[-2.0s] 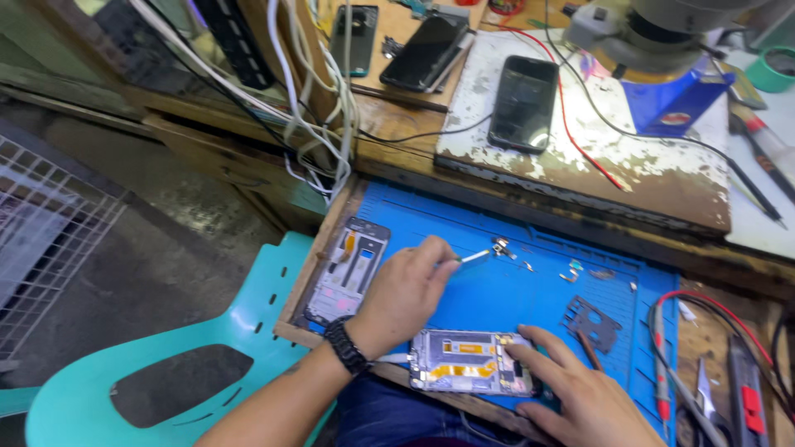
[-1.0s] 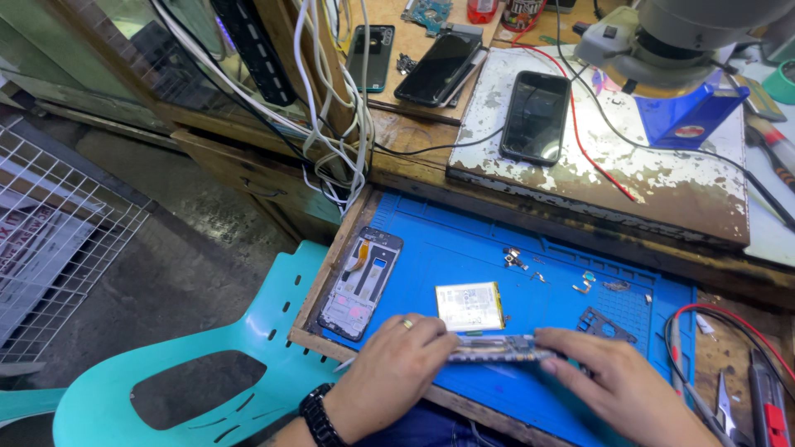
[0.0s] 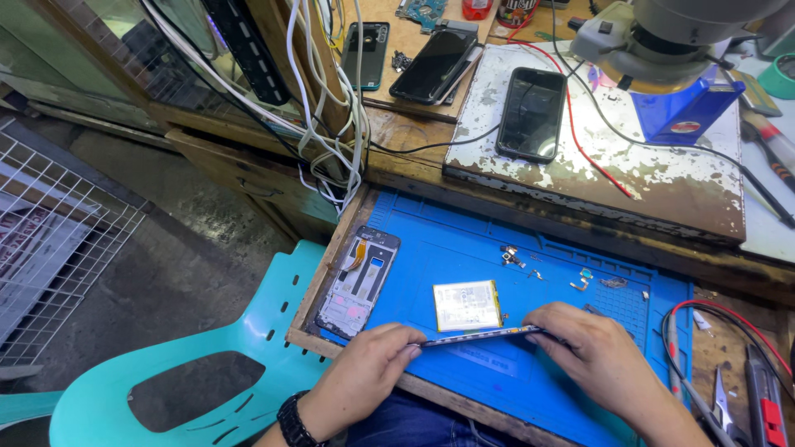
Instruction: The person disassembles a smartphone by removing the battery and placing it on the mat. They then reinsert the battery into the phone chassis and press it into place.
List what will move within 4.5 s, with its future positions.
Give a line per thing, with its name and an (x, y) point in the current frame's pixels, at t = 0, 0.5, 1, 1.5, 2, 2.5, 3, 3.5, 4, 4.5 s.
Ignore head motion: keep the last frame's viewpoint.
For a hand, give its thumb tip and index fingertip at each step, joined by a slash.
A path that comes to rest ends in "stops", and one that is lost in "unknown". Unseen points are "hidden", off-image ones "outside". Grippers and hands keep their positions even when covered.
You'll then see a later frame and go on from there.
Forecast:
opened smartphone chassis with circuit board: (482, 335) (483, 340) (487, 346) (483, 369) (495, 378) (504, 366) (503, 364) (500, 364) (505, 365) (509, 363)
left hand: (417, 353)/(424, 342) (416, 352)/(412, 352) (412, 348)/(409, 338) (425, 355)/(433, 345) (443, 370)/(452, 358) (465, 384)/(467, 331) (459, 370)/(463, 331) (457, 370)/(465, 336) (454, 367)/(458, 333) (457, 364)/(459, 330)
right hand: (534, 343)/(532, 328) (536, 346)/(532, 332) (544, 362)/(536, 344) (535, 416)/(523, 375) (531, 396)/(530, 366) (503, 351)/(500, 324) (500, 353)/(500, 330) (496, 354)/(500, 330) outside/(564, 399) outside

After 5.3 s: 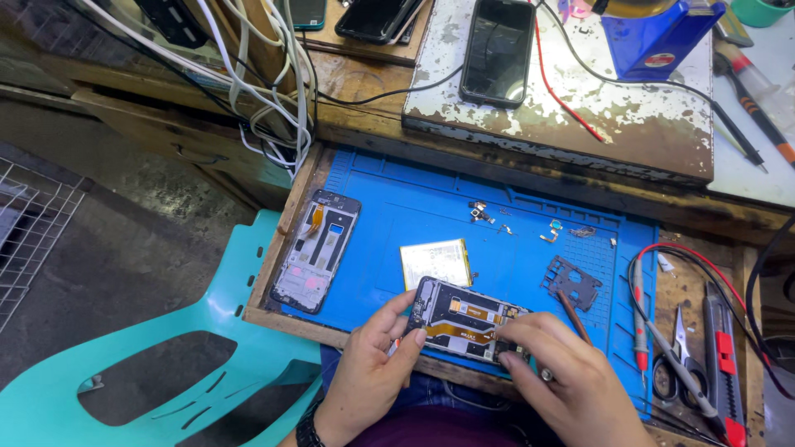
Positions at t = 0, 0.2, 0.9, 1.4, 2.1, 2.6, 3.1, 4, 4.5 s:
white phone battery with yellow edges: (436, 263) (436, 263) (436, 263) (436, 263) (437, 269) (442, 250) (444, 242) stops
white charging cable: (394, 349) (393, 351) (397, 349) (393, 355) hidden hidden hidden (375, 333) (398, 345)
left hand: (422, 336)/(423, 292) (424, 342)/(419, 292) (429, 341)/(421, 286) (427, 345)/(423, 296) (413, 308)/(408, 244) (420, 274)/(414, 236) (384, 281)/(388, 261) (376, 341)/(377, 332) (385, 361)/(390, 358)
right hand: (504, 361)/(501, 332) (500, 353)/(499, 324) (510, 325)/(506, 296) (477, 375)/(469, 289) (491, 378)/(477, 300) (485, 369)/(463, 303) (479, 353)/(459, 293) (482, 357)/(457, 302) (478, 370)/(439, 328)

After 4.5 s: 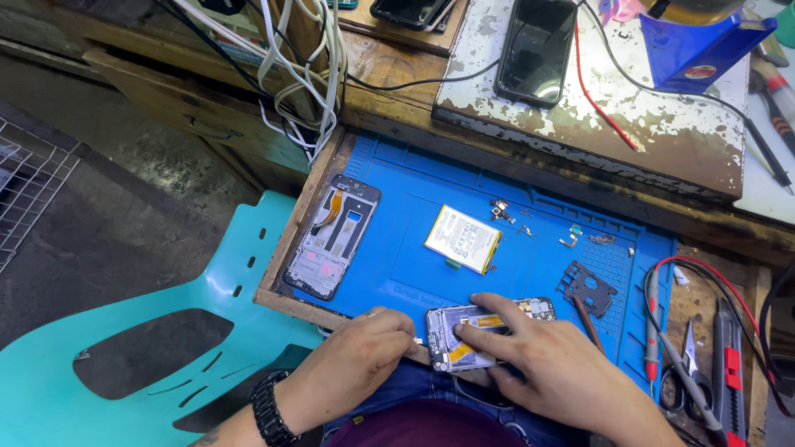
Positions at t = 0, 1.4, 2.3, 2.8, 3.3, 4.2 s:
opened smartphone chassis with circuit board: (489, 334) (494, 333) (538, 344) stops
white phone battery with yellow edges: (463, 240) (463, 240) (463, 229) (397, 317) (384, 311) (429, 345)
left hand: (401, 358)/(407, 355) (405, 355)/(413, 342) (384, 318)/(399, 310) (398, 326)/(400, 308) (387, 318)/(384, 306) (399, 339)/(412, 328)
right hand: (495, 373)/(458, 327) (550, 380)/(522, 333) (482, 259)/(488, 246) (453, 332)/(445, 315) (443, 335)/(446, 321) (486, 368)/(482, 348)

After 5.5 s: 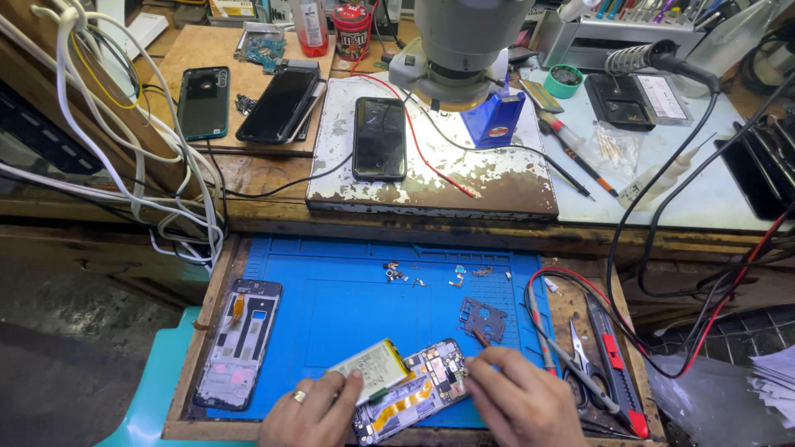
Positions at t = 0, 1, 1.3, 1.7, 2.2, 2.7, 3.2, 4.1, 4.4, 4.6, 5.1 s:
opened smartphone chassis with circuit board: (412, 391) (414, 374) (414, 372) (415, 371) (415, 373) (413, 373) (412, 374) (411, 374) (417, 379) stops
white phone battery with yellow edges: (369, 372) (404, 385) (404, 383) (405, 380) (404, 382) (403, 381) (402, 381) (403, 382) (407, 382) (406, 386) (401, 388)
left hand: (344, 403)/(353, 375) (384, 423)/(391, 382) (404, 426)/(395, 384) (404, 421)/(389, 384) (402, 423)/(387, 380) (401, 422)/(385, 374) (402, 421)/(386, 375) (401, 422)/(385, 375) (406, 424)/(390, 376) (406, 430)/(390, 384) (404, 432)/(384, 385)
right hand: (469, 385)/(471, 368) (466, 416)/(459, 389) (461, 420)/(457, 393) (459, 422)/(453, 390) (461, 426)/(446, 385) (463, 426)/(445, 383) (456, 422)/(442, 379) (460, 425)/(442, 380) (469, 424)/(447, 383) (475, 408)/(457, 381) (454, 405)/(447, 384)

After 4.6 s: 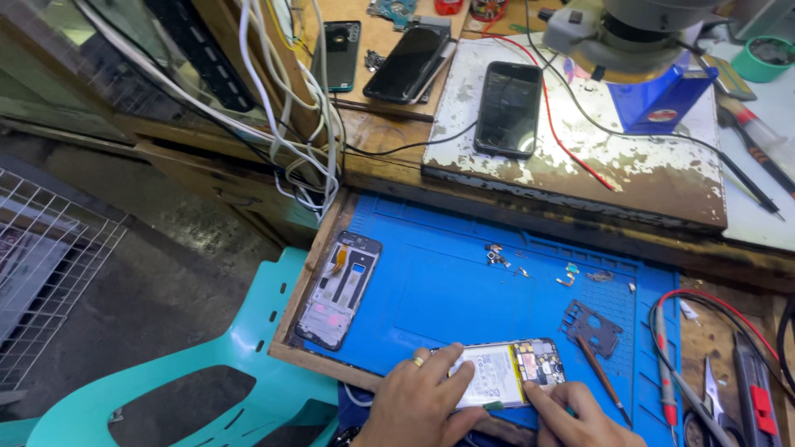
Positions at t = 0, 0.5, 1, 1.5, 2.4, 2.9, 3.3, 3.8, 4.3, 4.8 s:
opened smartphone chassis with circuit board: (497, 374) (496, 375) (501, 373) (495, 367) (492, 369) (495, 371) (495, 370) (498, 367) (514, 365) (514, 367)
white phone battery with yellow edges: (486, 376) (481, 378) (486, 374) (478, 369) (479, 369) (484, 371) (484, 370) (486, 367) (502, 366) (503, 367)
white charging cable: (355, 399) (355, 399) (355, 399) (355, 399) (417, 378) (431, 376) (430, 378) (432, 372) (437, 374) (438, 375)
left hand: (479, 420)/(469, 370) (477, 421)/(463, 369) (472, 418)/(458, 365) (460, 413)/(452, 358) (400, 385)/(410, 373) (402, 395)/(412, 377) (401, 395)/(412, 378) (405, 393)/(416, 376) (411, 393)/(421, 382) (418, 393)/(423, 384)
right hand: (547, 416)/(532, 383) (523, 406)/(520, 384) (546, 416)/(521, 383) (539, 406)/(515, 373) (536, 397)/(519, 375) (535, 400)/(522, 379) (537, 400)/(522, 379) (541, 398)/(524, 375) (558, 391)/(540, 372) (555, 393)/(541, 372)

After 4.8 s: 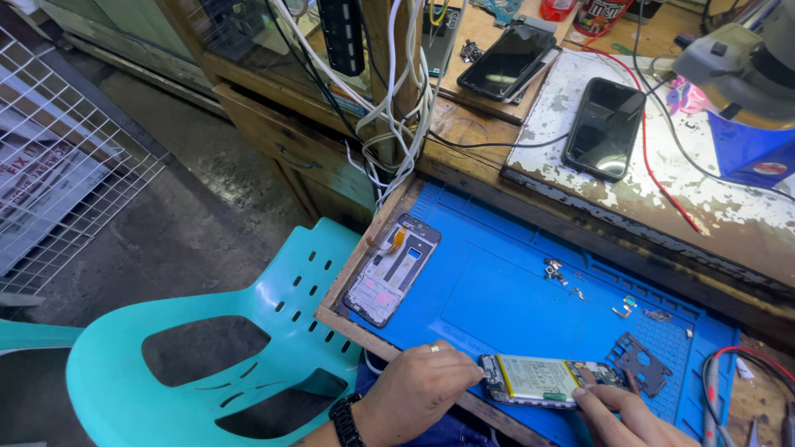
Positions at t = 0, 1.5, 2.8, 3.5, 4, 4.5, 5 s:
opened smartphone chassis with circuit board: (550, 381) (522, 378) (526, 366) (533, 380) (541, 399) stops
white phone battery with yellow edges: (538, 379) (522, 370) (529, 359) (532, 371) (527, 394) stops
white charging cable: (482, 371) (371, 369) hidden hidden (459, 384) (453, 381) hidden
left hand: (468, 385)/(475, 377) (485, 393)/(481, 375) (487, 383)/(491, 363) (480, 377)/(500, 362) (467, 401)/(484, 361) (464, 397)/(464, 368) (490, 415)/(490, 371)
right hand: (589, 417)/(580, 393) (577, 399)/(565, 374) (585, 385)/(567, 358) (592, 409)/(572, 378) outside/(566, 423) (589, 437)/(592, 418) (571, 434)/(569, 418)

